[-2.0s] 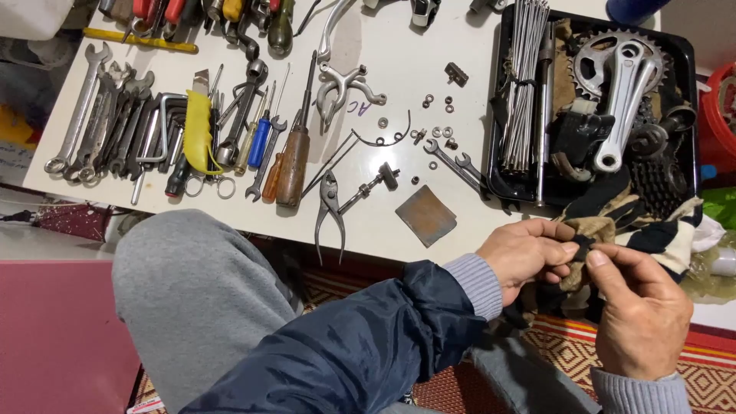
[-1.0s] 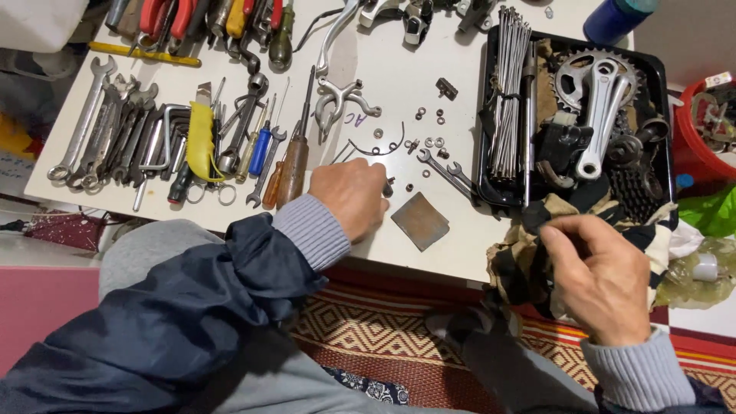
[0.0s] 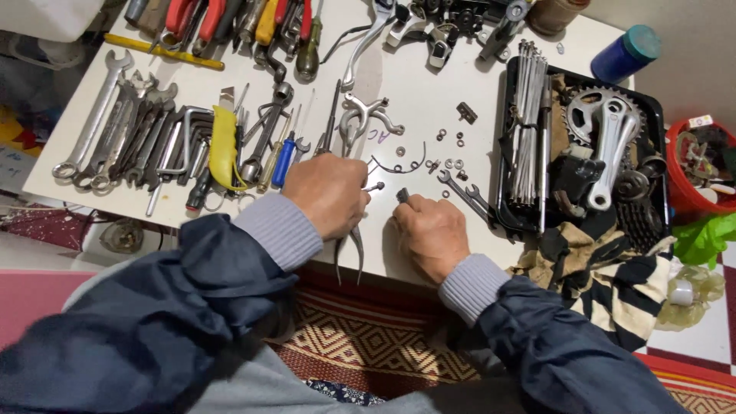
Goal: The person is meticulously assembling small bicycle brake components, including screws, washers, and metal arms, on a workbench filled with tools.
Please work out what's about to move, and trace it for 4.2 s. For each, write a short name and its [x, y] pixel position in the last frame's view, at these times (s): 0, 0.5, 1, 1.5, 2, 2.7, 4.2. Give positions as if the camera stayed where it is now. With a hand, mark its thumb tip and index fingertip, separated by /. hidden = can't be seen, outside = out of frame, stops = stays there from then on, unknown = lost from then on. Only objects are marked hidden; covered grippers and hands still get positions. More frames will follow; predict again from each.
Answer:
long brake pivot bolt: [371, 189] [386, 190] [380, 192] [384, 202] [386, 200] [375, 175] [356, 84]
left hand: [357, 193]/[349, 193] [377, 198]/[373, 183] [369, 195]/[365, 185] [384, 215]/[379, 196] [380, 216]/[376, 200] [366, 187]/[365, 183] [342, 110]/[355, 86]
right hand: [402, 211]/[405, 221] [413, 176]/[412, 206] [393, 184]/[393, 207] [396, 208]/[393, 191] [400, 202]/[399, 187] [389, 210]/[390, 209] [428, 180]/[429, 173]

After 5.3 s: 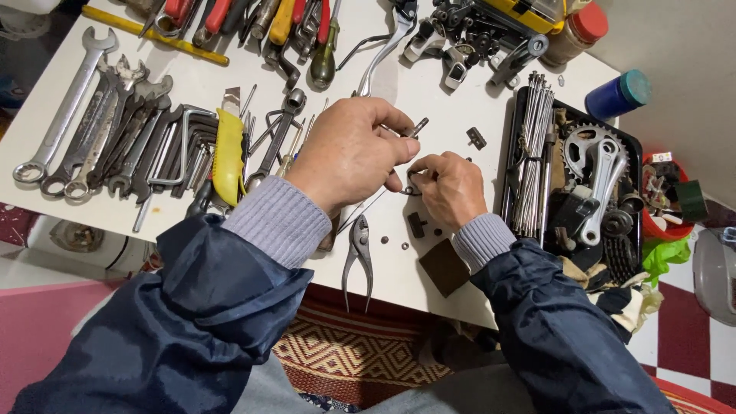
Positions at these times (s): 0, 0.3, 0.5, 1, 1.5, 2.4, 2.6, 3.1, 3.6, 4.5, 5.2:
long brake pivot bolt: [414, 131] [419, 131] [422, 132] [434, 160] [432, 160] [429, 164] [428, 170] [427, 176] [427, 172] [430, 177] [431, 177]
small dark metal washer: hidden hidden [414, 179] [445, 178] [453, 179] [447, 177] [448, 177] [444, 180] [440, 190] [446, 216] hidden
left hand: [406, 147]/[407, 133] [413, 149]/[412, 134] [413, 150]/[414, 135] [419, 174]/[423, 155] [418, 174]/[420, 159] [413, 178]/[417, 164] [414, 182]/[417, 168] [413, 186]/[416, 174] stops
right hand: [421, 175]/[413, 170] [418, 183]/[415, 174] [420, 185]/[422, 172] [446, 185]/[450, 168] [456, 180]/[461, 168] [451, 180]/[456, 165] [451, 182]/[456, 169] [447, 183]/[455, 172] [449, 200]/[445, 191] [459, 220]/[452, 213] [447, 222]/[446, 213]

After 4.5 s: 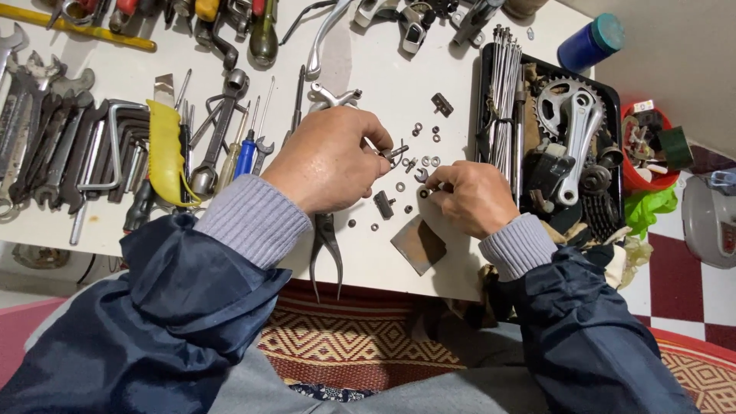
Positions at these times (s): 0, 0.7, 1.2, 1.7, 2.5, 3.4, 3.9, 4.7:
right hand: [437, 195]/[429, 189] [426, 199]/[423, 190] [431, 179]/[427, 168] [403, 166]/[399, 157] [399, 159]/[393, 144] [381, 158]/[387, 163] [369, 148]/[389, 161] [406, 152]/[407, 139]

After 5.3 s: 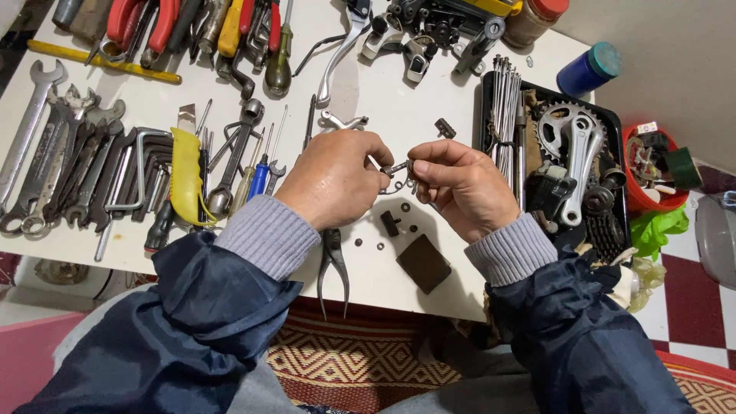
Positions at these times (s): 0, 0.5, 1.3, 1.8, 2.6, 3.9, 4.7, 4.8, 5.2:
long brake pivot bolt: [394, 169] [396, 171] [405, 171] [408, 175] [414, 173] [414, 176] [413, 176] [412, 175] [404, 177]
small metal washer: [411, 168] [409, 168] [417, 169] [420, 175] stops
left hand: [380, 180]/[383, 171] [383, 181]/[386, 174] [390, 180]/[395, 169] [390, 181]/[398, 166] [396, 182]/[409, 159] [401, 186]/[423, 165] [399, 184]/[414, 168] [397, 183]/[413, 168] [388, 184]/[395, 173]
right hand: [417, 165]/[414, 153] [416, 164]/[412, 153] [430, 169]/[423, 156] [431, 176]/[428, 159] [440, 171]/[429, 157] [437, 167]/[428, 162] [430, 176]/[426, 157] [430, 177]/[426, 160] [433, 171]/[429, 157]

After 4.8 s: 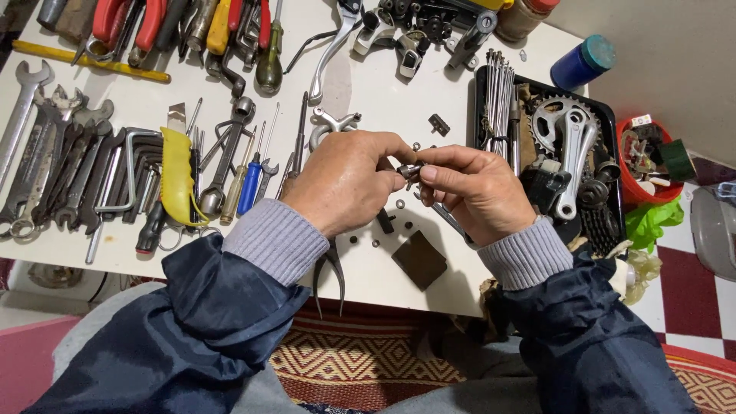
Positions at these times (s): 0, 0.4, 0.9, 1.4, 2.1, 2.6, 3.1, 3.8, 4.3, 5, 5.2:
long brake pivot bolt: [408, 171] [400, 174] [394, 173] [394, 174] [395, 174] [393, 173] [393, 173] [394, 172] [401, 171] [405, 174] [407, 175]
small metal washer: [419, 171] [418, 169] [412, 195] [416, 196] [413, 202] stops
small metal nut: hidden hidden hidden hidden hidden [429, 176] [422, 176] [412, 172] [420, 167] stops
left hand: [393, 180]/[409, 164] [385, 181]/[392, 170] [379, 180]/[384, 172] [379, 180]/[385, 172] [381, 180]/[387, 172] [378, 180]/[384, 174] [376, 180]/[382, 173] [378, 179]/[383, 166] [383, 184]/[390, 166] [388, 184]/[400, 173] [392, 185]/[405, 170]
right hand: [427, 173]/[422, 156] [429, 166]/[425, 153] [419, 201]/[413, 191] [423, 206]/[411, 192] [424, 208]/[405, 195] [429, 179]/[421, 168] [420, 185]/[420, 172] [415, 185]/[414, 177] [421, 174]/[425, 161] [427, 175]/[431, 159] [427, 176]/[430, 157]

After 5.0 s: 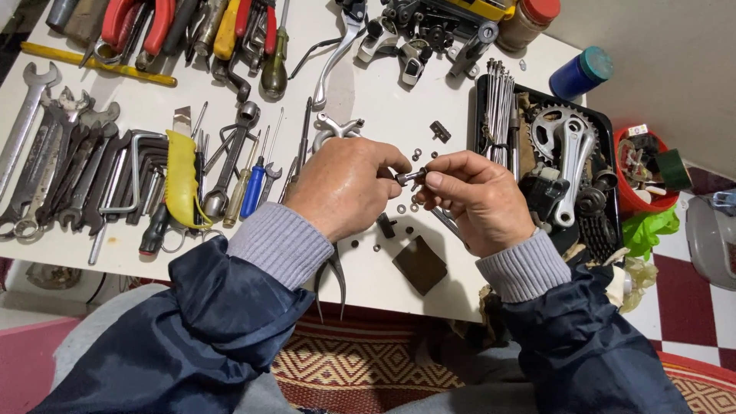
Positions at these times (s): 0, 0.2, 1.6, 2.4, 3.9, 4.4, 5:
long brake pivot bolt: [407, 177] [409, 178] [440, 168] [430, 183] [422, 194] stops
small metal nut: [422, 175] [421, 176] [436, 174] [432, 182] [425, 194] stops
left hand: [390, 187]/[402, 176] [395, 188]/[408, 173] [425, 175]/[442, 155] [419, 185]/[434, 169] [412, 199]/[421, 181] stops
right hand: [429, 178]/[432, 163] [429, 179]/[431, 161] [439, 180]/[441, 170] [436, 180]/[434, 172] [426, 193]/[432, 169] [429, 196]/[433, 172] [430, 201]/[434, 176]

